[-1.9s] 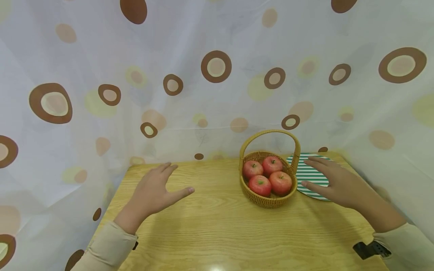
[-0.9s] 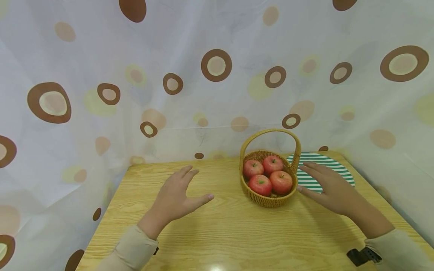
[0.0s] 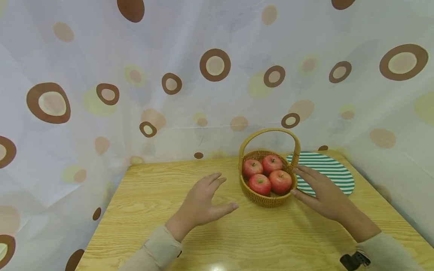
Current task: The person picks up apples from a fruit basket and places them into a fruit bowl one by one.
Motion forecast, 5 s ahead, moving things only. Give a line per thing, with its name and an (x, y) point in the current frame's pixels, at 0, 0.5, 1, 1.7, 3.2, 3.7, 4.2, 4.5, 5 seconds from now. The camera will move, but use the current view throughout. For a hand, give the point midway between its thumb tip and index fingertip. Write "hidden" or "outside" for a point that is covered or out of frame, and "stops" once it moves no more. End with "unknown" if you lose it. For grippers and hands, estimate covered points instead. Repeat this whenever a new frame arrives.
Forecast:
left hand: (236, 190) (247, 192) (259, 191) (269, 192) (270, 187) (270, 187) (270, 188) (269, 188) (266, 190)
right hand: (294, 179) (291, 180) (289, 180) (287, 182) (282, 185) (281, 185) (281, 185) (279, 185) (277, 188)

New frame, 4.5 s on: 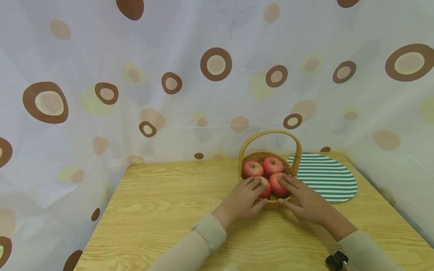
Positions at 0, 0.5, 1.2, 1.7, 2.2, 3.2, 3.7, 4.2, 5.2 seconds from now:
wicker basket of red apples: (268, 179) (265, 181) (258, 184) (253, 187) (247, 190) (234, 196) (227, 200) (219, 203) (203, 210)
left hand: (270, 190) (267, 193) (259, 196) (253, 200) (248, 204) (235, 212) (228, 216) (219, 222) (202, 231)
right hand: (281, 188) (278, 190) (271, 193) (264, 197) (259, 200) (247, 209) (241, 212) (233, 218) (215, 227)

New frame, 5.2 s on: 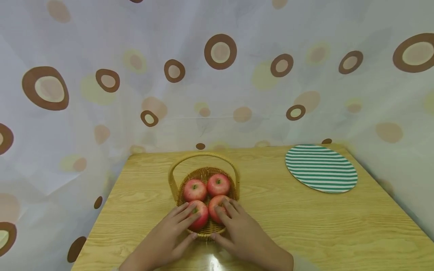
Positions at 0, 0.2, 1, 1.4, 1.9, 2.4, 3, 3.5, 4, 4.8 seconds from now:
left hand: (205, 220) (204, 221) (212, 214) (231, 220) (248, 221) (263, 217) (281, 208) (292, 206) (303, 204) (318, 195)
right hand: (218, 217) (217, 217) (232, 217) (246, 217) (259, 213) (272, 209) (287, 197) (296, 192) (303, 189) (312, 185)

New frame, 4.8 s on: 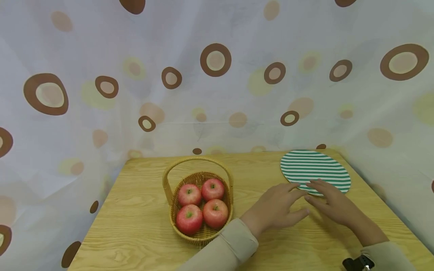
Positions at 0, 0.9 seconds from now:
left hand: (310, 198) (316, 190)
right hand: (306, 189) (315, 186)

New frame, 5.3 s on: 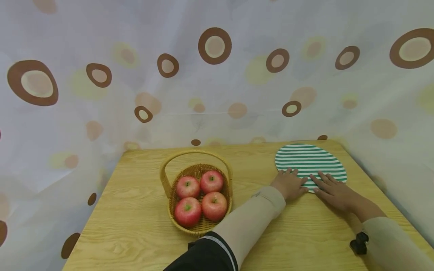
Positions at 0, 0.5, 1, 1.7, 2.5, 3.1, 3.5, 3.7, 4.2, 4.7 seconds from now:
green and white striped round plate: (311, 168) (307, 170) (303, 173) (296, 177) (287, 183) (283, 188) (279, 191) (277, 193) (273, 196) (270, 198)
right hand: (313, 180) (308, 182) (305, 184) (298, 189) (291, 197) (286, 203) (282, 207) (280, 208) (275, 211) (272, 214)

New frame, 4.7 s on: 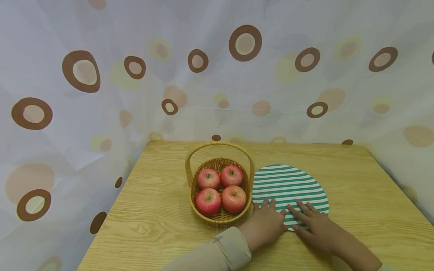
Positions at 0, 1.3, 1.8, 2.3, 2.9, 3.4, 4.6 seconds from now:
left hand: (290, 216) (285, 221) (279, 217) (247, 208) (228, 198) (222, 199) (215, 202)
right hand: (291, 214) (294, 211) (292, 206) (278, 203) (263, 201) (253, 201) (243, 201)

